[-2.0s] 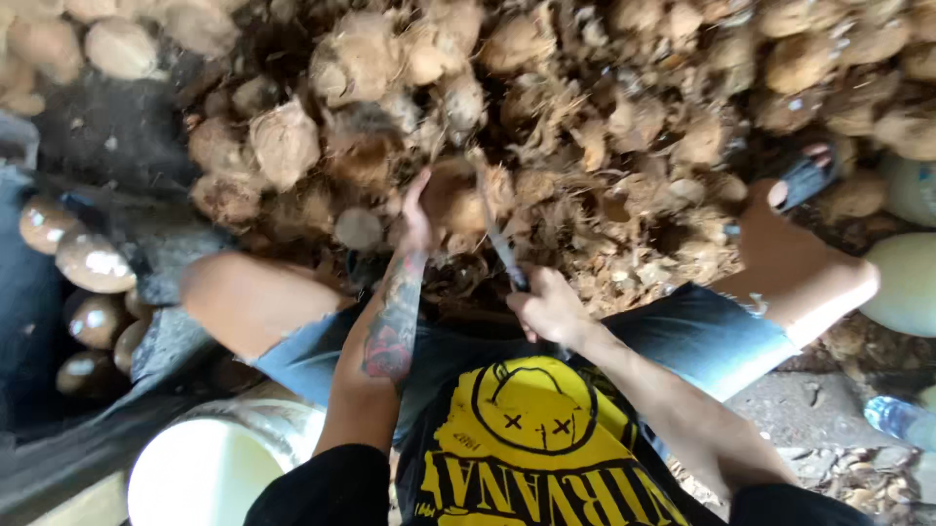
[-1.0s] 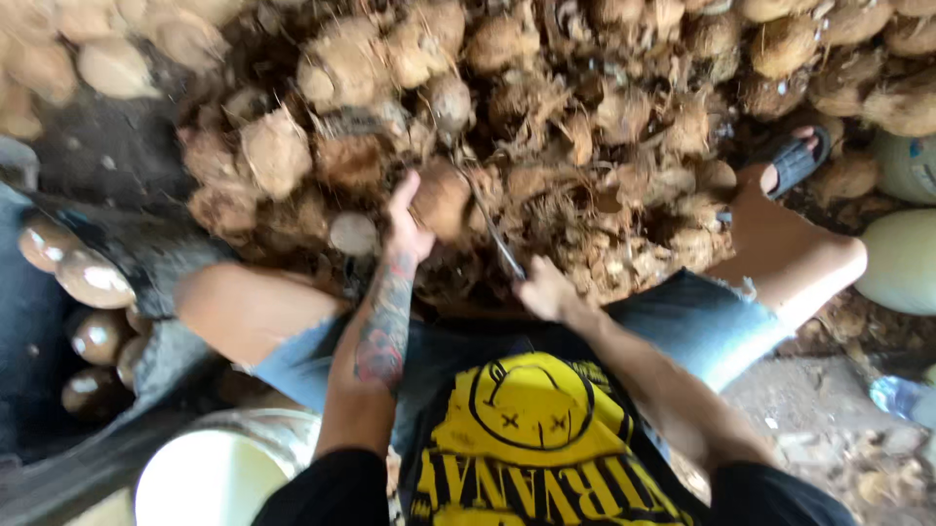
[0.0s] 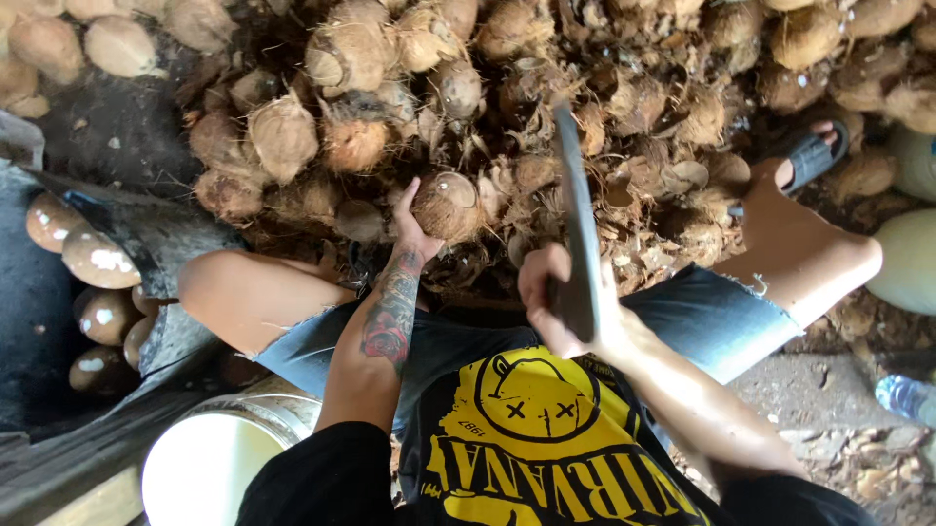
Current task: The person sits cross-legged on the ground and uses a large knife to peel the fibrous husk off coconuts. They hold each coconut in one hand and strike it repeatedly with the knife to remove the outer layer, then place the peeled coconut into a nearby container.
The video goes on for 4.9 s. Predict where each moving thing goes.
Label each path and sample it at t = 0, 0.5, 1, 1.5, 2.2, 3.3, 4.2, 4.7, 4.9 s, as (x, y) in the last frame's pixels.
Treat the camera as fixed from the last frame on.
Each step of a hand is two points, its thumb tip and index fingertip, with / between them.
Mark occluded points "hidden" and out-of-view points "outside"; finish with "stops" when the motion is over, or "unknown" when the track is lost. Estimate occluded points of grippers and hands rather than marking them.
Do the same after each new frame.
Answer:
large knife with a dark handle: (578, 234) (520, 173) (504, 211) (510, 234) (507, 221) (514, 236) (535, 177) (491, 238) (524, 231)
left hand: (416, 183)/(438, 191) (417, 175)/(436, 178) (406, 180)/(429, 178) (415, 174)/(429, 173) (412, 182)/(434, 180) (419, 179)/(442, 179) (407, 177)/(432, 182) stops
right hand: (525, 292)/(525, 294) (532, 276)/(533, 278) (518, 279)/(524, 279) (522, 293)/(532, 309) (521, 284)/(522, 285) (514, 277)/(515, 274) (534, 283)/(536, 290) (517, 301)/(520, 302) (513, 312)/(512, 314)

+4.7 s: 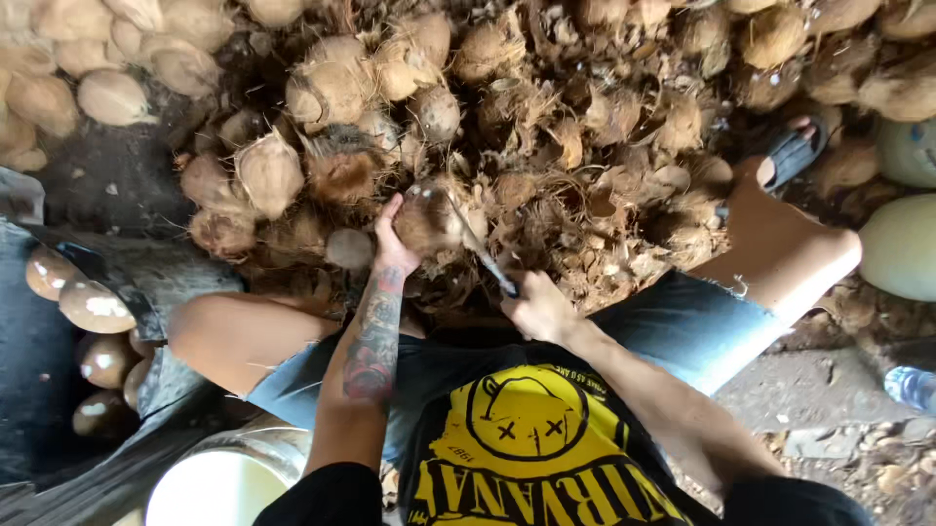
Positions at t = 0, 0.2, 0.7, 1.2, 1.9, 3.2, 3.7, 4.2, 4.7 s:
round brown coconut: (430, 218) (432, 213) (427, 204) (436, 211) (429, 209) (435, 210) (431, 208) (429, 209) (418, 202)
large knife with a dark handle: (478, 245) (506, 239) (503, 182) (476, 243) (501, 213) (566, 271) (511, 240) (524, 184) (480, 221)
left hand: (412, 187)/(425, 186) (405, 191)/(422, 192) (389, 183)/(413, 183) (403, 186)/(419, 183) (399, 186)/(419, 188) (404, 192)/(425, 192) (401, 193)/(414, 183) (393, 189)/(415, 180) (382, 190)/(411, 180)
right hand: (507, 307)/(510, 308) (499, 320)/(499, 322) (516, 285)/(520, 287) (506, 313)/(507, 312) (516, 297)/(516, 299) (518, 296)/(520, 296) (511, 322)/(512, 323) (515, 281)/(517, 292) (506, 298)/(514, 299)

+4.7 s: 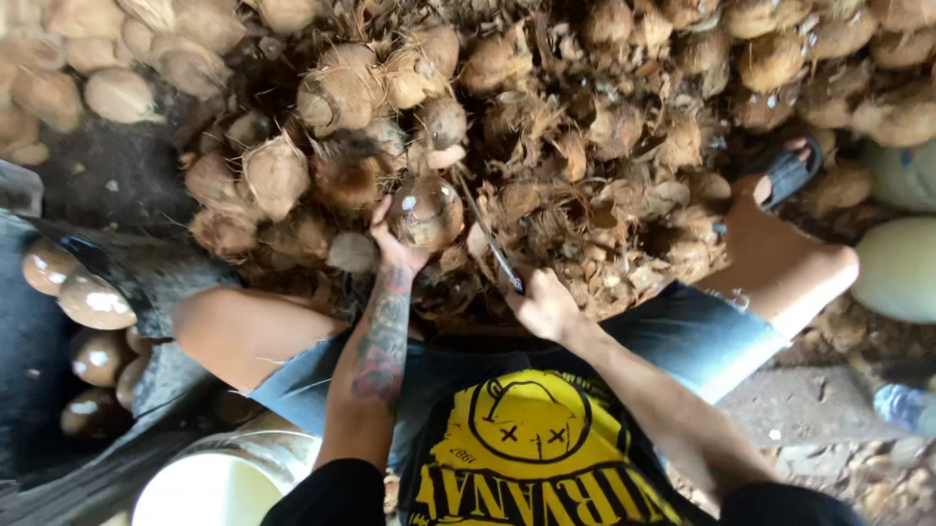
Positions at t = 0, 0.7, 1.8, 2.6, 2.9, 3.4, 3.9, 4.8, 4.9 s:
round brown coconut: (427, 213) (435, 202) (446, 203) (442, 217) (449, 212) (439, 211) (436, 213) (452, 211) (451, 212)
large knife with a dark handle: (487, 234) (525, 205) (505, 255) (503, 236) (503, 247) (519, 265) (507, 230) (549, 266) (493, 242)
left hand: (392, 201)/(421, 192) (401, 180)/(425, 176) (420, 181)/(419, 169) (416, 188)/(429, 206) (416, 182)/(436, 183) (400, 190)/(431, 193) (403, 183)/(428, 188) (436, 185)/(446, 188) (441, 188)/(450, 188)
right hand: (511, 311)/(519, 312) (525, 294)/(526, 300) (506, 296)/(517, 322) (518, 317)/(523, 317) (513, 312)/(521, 317) (532, 356)/(527, 355) (529, 292)/(536, 285) (527, 306)/(521, 301) (518, 308)/(522, 297)

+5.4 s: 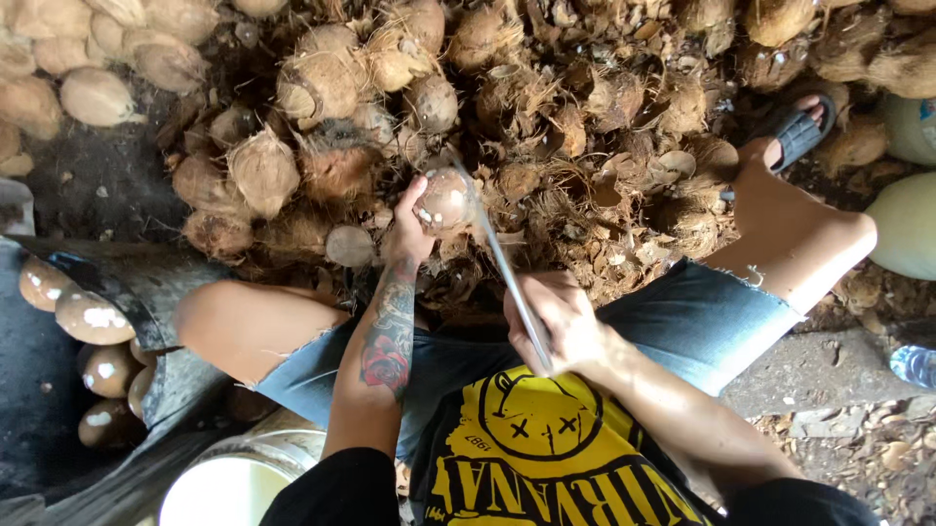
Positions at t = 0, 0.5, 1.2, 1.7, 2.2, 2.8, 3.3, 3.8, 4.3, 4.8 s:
round brown coconut: (445, 200) (440, 211) (441, 207) (433, 201) (430, 199) (435, 212) (438, 215) (433, 211) stops
large knife with a dark handle: (500, 263) (494, 194) (580, 286) (474, 239) (484, 229) (506, 256) (487, 249) (609, 287) (503, 188) (503, 211)
left hand: (424, 189)/(432, 186) (410, 180)/(432, 182) (424, 194)/(429, 192) (406, 184)/(420, 178) (396, 190)/(414, 181) (404, 192)/(416, 186) (427, 191)/(429, 198) (427, 198)/(417, 183) (410, 185)/(425, 192) (414, 194)/(426, 193)
right hand: (508, 329)/(508, 325) (521, 292)/(524, 288) (520, 290)/(508, 285) (493, 315)/(500, 304) (467, 279)/(473, 281) (508, 299)/(509, 288) (511, 305)/(512, 299) (500, 306)/(502, 314) (516, 296)/(514, 304) (504, 285)/(522, 324)

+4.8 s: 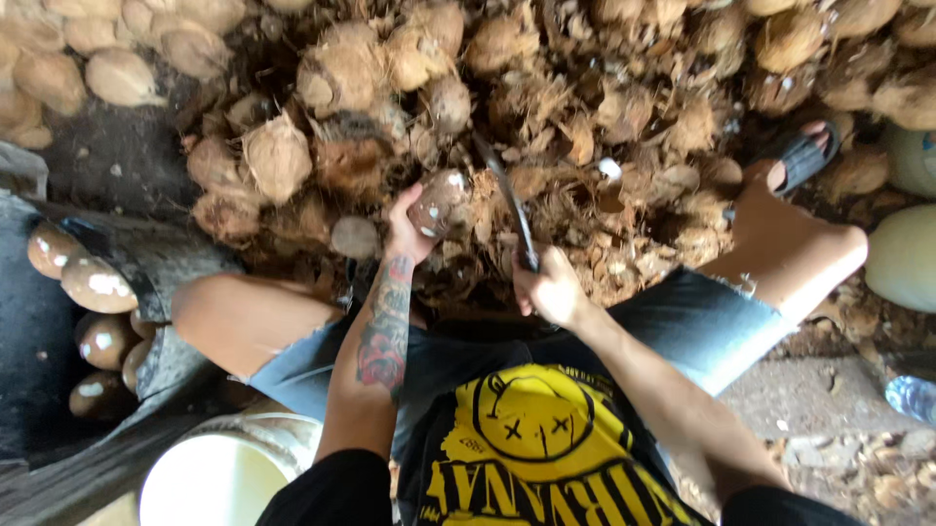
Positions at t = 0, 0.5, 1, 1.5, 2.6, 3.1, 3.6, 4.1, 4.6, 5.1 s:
large knife with a dark handle: (513, 202) (522, 246) (494, 227) (518, 234) (504, 196) (512, 205) (528, 238) (510, 210) (483, 229) (618, 289)
left hand: (428, 183)/(439, 184) (415, 182)/(436, 180) (415, 171)/(417, 186) (418, 164)/(425, 182) (404, 172)/(425, 174) (396, 178)/(422, 176) (430, 169)/(441, 188) (413, 176)/(430, 178) (425, 174)/(443, 184) (409, 181)/(432, 187)
right hand: (509, 275)/(524, 314) (513, 284)/(529, 289) (519, 288)/(524, 310) (515, 299)/(530, 300) (518, 289)/(518, 292) (534, 282)/(540, 286) (528, 277)/(545, 304) (492, 278)/(492, 298) (511, 284)/(516, 280) (511, 294)/(519, 288)

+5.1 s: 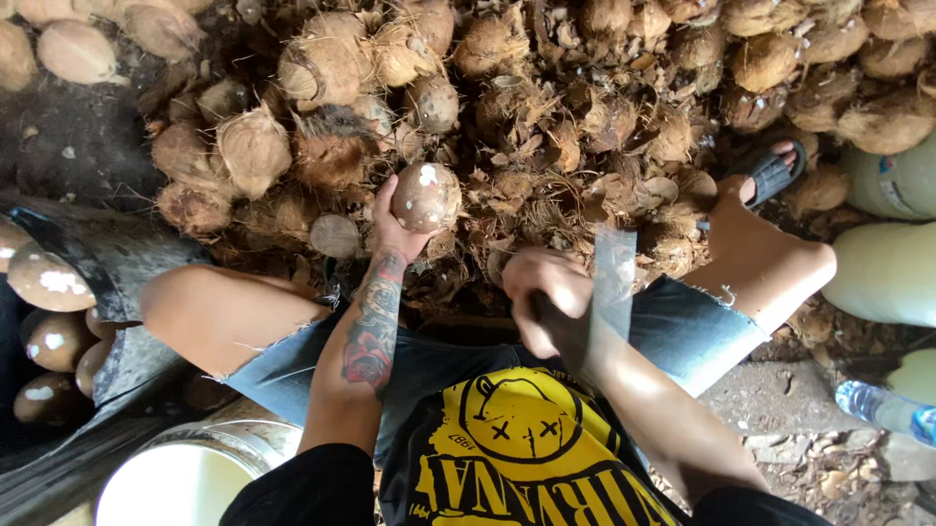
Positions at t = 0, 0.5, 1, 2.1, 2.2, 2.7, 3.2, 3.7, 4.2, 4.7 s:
round brown coconut: (426, 197) (433, 209) (430, 196) (427, 194) (427, 189) (434, 210) (423, 194) (426, 218) (419, 201) (427, 204)
large knife with a dark handle: (607, 300) (572, 214) (514, 198) (506, 243) (497, 202) (514, 236) (478, 230) (696, 192) (481, 206) (500, 264)
right hand: (501, 300)/(509, 295) (515, 291)/(519, 291) (525, 287)/(528, 288) (509, 291)/(519, 307) (516, 287)/(524, 291) (512, 278)/(513, 270) (496, 288)/(497, 285) (545, 327)/(553, 323) (500, 286)/(506, 288) (497, 295)/(506, 319)

